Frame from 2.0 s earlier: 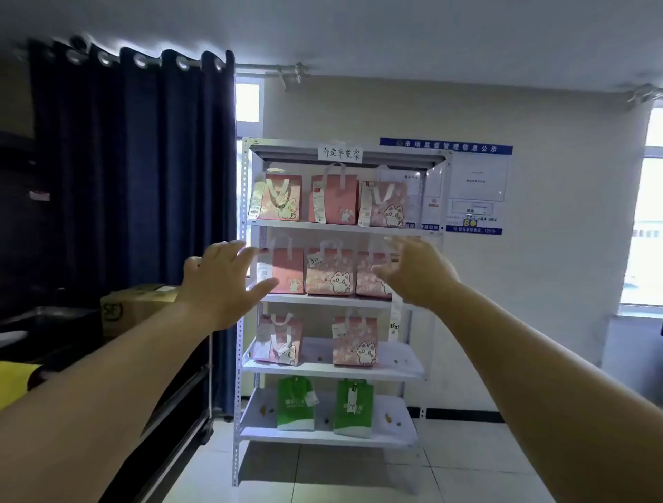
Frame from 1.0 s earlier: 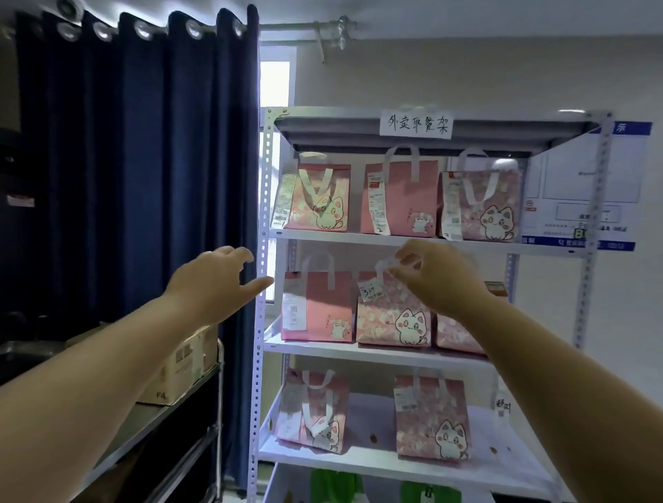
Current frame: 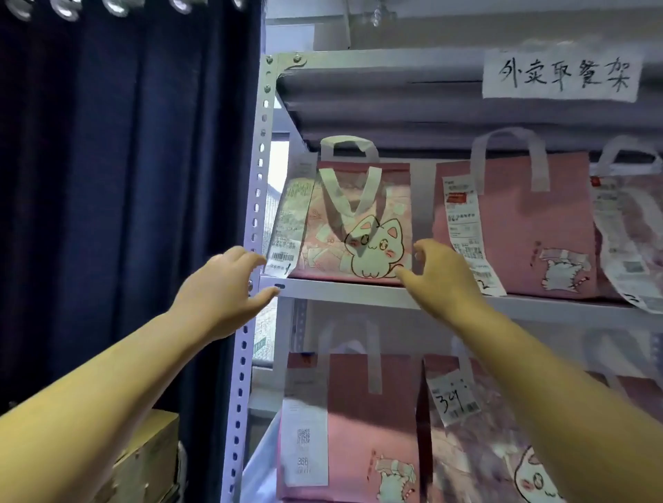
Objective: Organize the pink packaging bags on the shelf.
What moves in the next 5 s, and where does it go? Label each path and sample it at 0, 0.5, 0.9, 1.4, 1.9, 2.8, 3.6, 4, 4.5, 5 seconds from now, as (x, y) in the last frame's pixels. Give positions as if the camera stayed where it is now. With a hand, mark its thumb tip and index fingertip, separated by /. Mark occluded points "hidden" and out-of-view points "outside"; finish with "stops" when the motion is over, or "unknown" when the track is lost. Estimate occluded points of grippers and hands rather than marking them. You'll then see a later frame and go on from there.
left hand: (279, 284)/(265, 255) (260, 263)/(262, 240) (256, 267)/(263, 250) (264, 259)/(264, 246) (342, 249)/(336, 241) (454, 254)/(432, 238) (453, 258)/(451, 248) (444, 258)/(452, 259) (462, 242)/(451, 230) (600, 276)/(586, 267)
right hand: (397, 266)/(410, 253) (395, 246)/(401, 252) (409, 246)/(412, 258) (408, 243)/(410, 253) (442, 230)/(450, 238) (575, 257)/(591, 240) (583, 269)/(580, 254) (583, 268)/(585, 254) (607, 251)/(619, 248) outside

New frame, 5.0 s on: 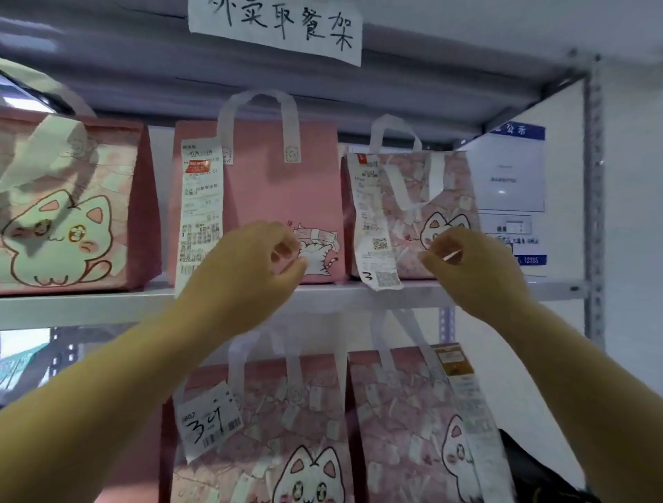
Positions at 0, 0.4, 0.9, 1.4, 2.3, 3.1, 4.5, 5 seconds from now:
pink patterned cat bag with receipt marked 3: (412, 215) (416, 218) (421, 219) (427, 219) (479, 223) hidden hidden hidden
left hand: (308, 256)/(303, 247) (365, 250)/(355, 244) (382, 268)/(375, 253) (377, 274)/(373, 253) (300, 330)/(284, 325) outside outside outside
right hand: (419, 250)/(427, 250) (469, 246)/(476, 226) (477, 238)/(473, 231) (478, 243)/(472, 232) (417, 291)/(425, 284) outside outside/(142, 474) outside

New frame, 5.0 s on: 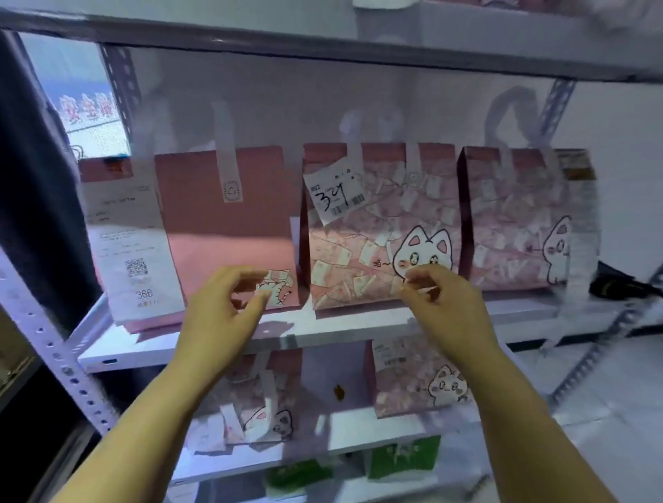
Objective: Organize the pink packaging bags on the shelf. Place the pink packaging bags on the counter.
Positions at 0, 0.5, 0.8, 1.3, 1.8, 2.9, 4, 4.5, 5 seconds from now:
pink patterned cat bag with label marked 39: (381, 225) (378, 224) (373, 225) (372, 226) (353, 218) stops
pink patterned cat bag with long orange-topped receipt: (526, 220) (526, 220) (526, 220) (526, 220) (526, 220) (512, 215) (659, 274) outside outside
left hand: (267, 290)/(269, 273) (323, 257)/(316, 238) (315, 259)/(319, 245) (317, 256)/(313, 246) (417, 266)/(423, 262) (482, 270)/(474, 259) (587, 352)/(589, 338) outside outside
right hand: (393, 282)/(401, 274) (452, 257)/(466, 233) (450, 258)/(449, 239) (462, 249)/(464, 235) (542, 283)/(546, 282) (589, 258)/(595, 270) outside outside outside

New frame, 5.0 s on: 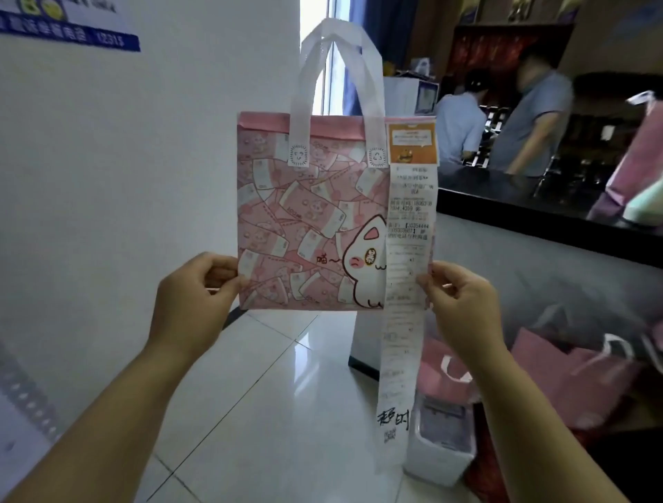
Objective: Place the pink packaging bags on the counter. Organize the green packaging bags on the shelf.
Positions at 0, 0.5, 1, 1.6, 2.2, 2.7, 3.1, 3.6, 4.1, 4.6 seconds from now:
pink patterned cat bag with long orange-topped receipt: (334, 212) (400, 162) (429, 140) (433, 141) (437, 139) (437, 139) (437, 139) hidden hidden hidden
left hand: (249, 278)/(242, 271) (346, 192)/(343, 186) (387, 160)/(385, 155) (394, 159)/(392, 154) (388, 162)/(386, 161) (365, 192)/(360, 193) (335, 232)/(328, 234) (204, 383)/(199, 399) unknown
right hand: (416, 275)/(416, 264) (449, 200)/(443, 194) (465, 165)/(462, 161) (458, 163)/(457, 160) (464, 160)/(465, 161) (428, 193)/(430, 196) (395, 216)/(396, 217) (300, 294)/(294, 291) outside unknown

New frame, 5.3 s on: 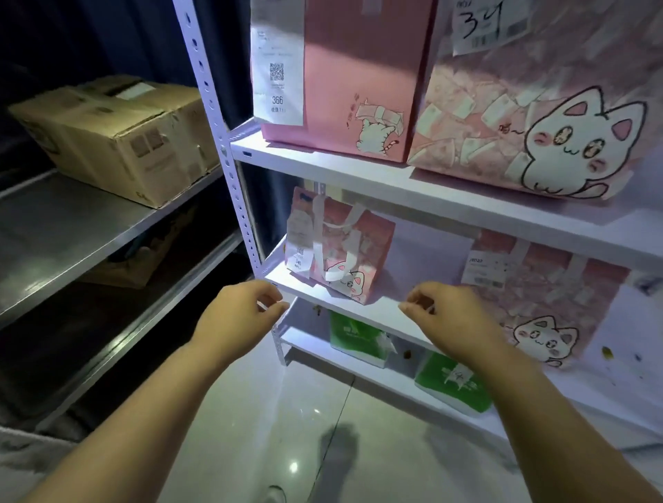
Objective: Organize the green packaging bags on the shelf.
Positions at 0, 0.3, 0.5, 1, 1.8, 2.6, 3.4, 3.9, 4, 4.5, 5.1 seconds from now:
pink patterned cat bag with receipt marked 046: (338, 246) (338, 246) (338, 246) (351, 241) (342, 245) stops
pink patterned cat bag with JB022 label: (539, 299) (539, 299) (539, 299) (539, 299) (539, 299) (539, 299) (522, 294) stops
left hand: (288, 301)/(282, 303) (273, 276)/(274, 266) (281, 278)/(279, 257) (288, 264)/(284, 240) (295, 274)/(290, 251) (438, 327)/(435, 312) (468, 322)/(475, 301) (460, 326)/(453, 303) (452, 333)/(450, 316) (354, 366)/(354, 367) (334, 362)/(333, 355)
right hand: (398, 302)/(403, 304) (354, 282)/(358, 287) (351, 287)/(362, 282) (349, 291)/(362, 271) (357, 293)/(376, 275) (511, 353)/(519, 347) (551, 349)/(568, 335) (550, 354)/(570, 345) (535, 359)/(547, 353) (413, 387)/(416, 386) (381, 383)/(386, 381)

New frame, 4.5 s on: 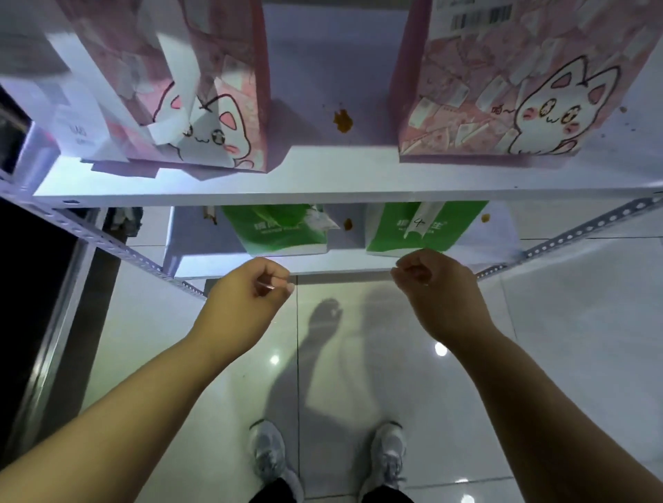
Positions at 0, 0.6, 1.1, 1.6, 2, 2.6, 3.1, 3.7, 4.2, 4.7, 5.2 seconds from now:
left hand: (290, 282)/(290, 284) (261, 279)/(254, 271) (262, 261)/(238, 237) (262, 264)/(240, 243) (304, 279)/(300, 274) (380, 252)/(365, 223) (389, 254)/(392, 223) (392, 266)/(390, 254) (466, 264)/(466, 253) unknown
right hand: (394, 268)/(395, 265) (334, 276)/(339, 269) (318, 255)/(330, 231) (318, 257)/(327, 232) (362, 264)/(364, 257) (441, 246)/(464, 232) (441, 249)/(447, 232) (446, 258)/(451, 249) (513, 252)/(511, 251) outside unknown

